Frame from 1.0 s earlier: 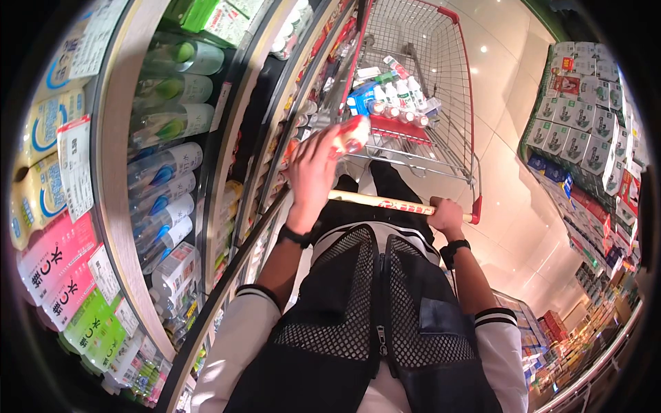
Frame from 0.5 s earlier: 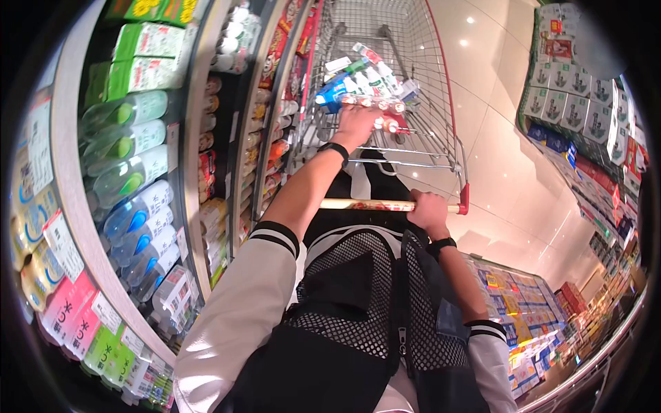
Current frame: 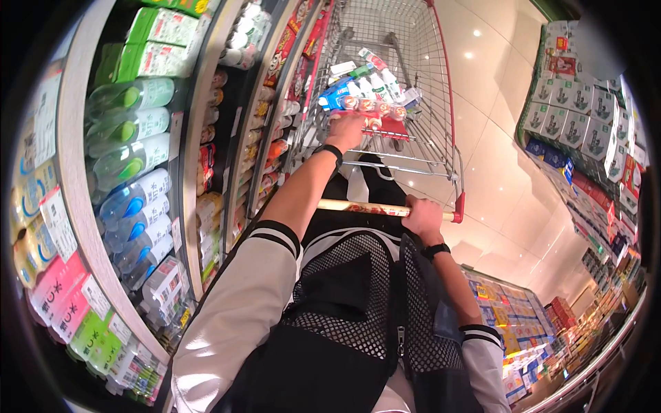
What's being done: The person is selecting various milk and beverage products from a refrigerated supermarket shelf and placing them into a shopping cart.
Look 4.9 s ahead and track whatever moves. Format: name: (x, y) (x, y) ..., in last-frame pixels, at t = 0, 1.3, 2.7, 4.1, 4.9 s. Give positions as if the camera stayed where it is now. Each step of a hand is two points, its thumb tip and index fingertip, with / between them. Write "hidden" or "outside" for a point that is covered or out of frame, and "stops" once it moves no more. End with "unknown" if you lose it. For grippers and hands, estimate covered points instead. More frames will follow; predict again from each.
metal shopping cart with red trim: (380, 98) (351, 137) (365, 186) (341, 179) (364, 167)
milk tea bottle with white cap: hidden (216, 192) (216, 192) (225, 220) (298, 221)
left hand: (356, 128)/(363, 113) (328, 218)/(316, 211) (258, 267)/(241, 263) (221, 253)/(211, 251) (305, 261)/(301, 258)
right hand: (409, 214)/(410, 208) (397, 218)/(401, 214) (404, 266)/(407, 265) (372, 267)/(373, 263) (374, 271)/(378, 262)

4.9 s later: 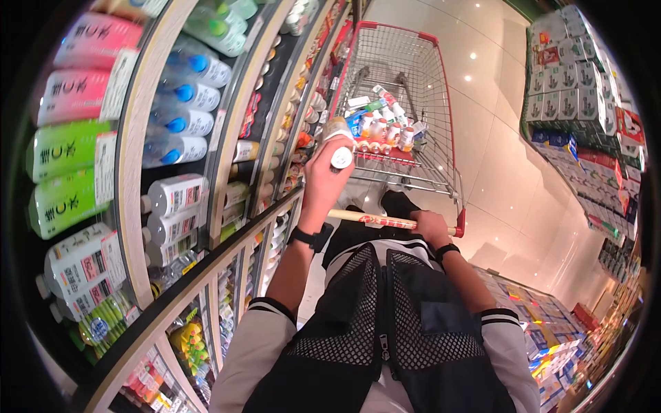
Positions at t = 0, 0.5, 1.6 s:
metal shopping cart with red trim: (393, 119) (400, 120) (379, 126)
milk tea bottle with white cap: (338, 145) (402, 140) (395, 148)
left hand: (350, 158)/(348, 144) (413, 150)/(415, 143) (268, 200)/(246, 193)

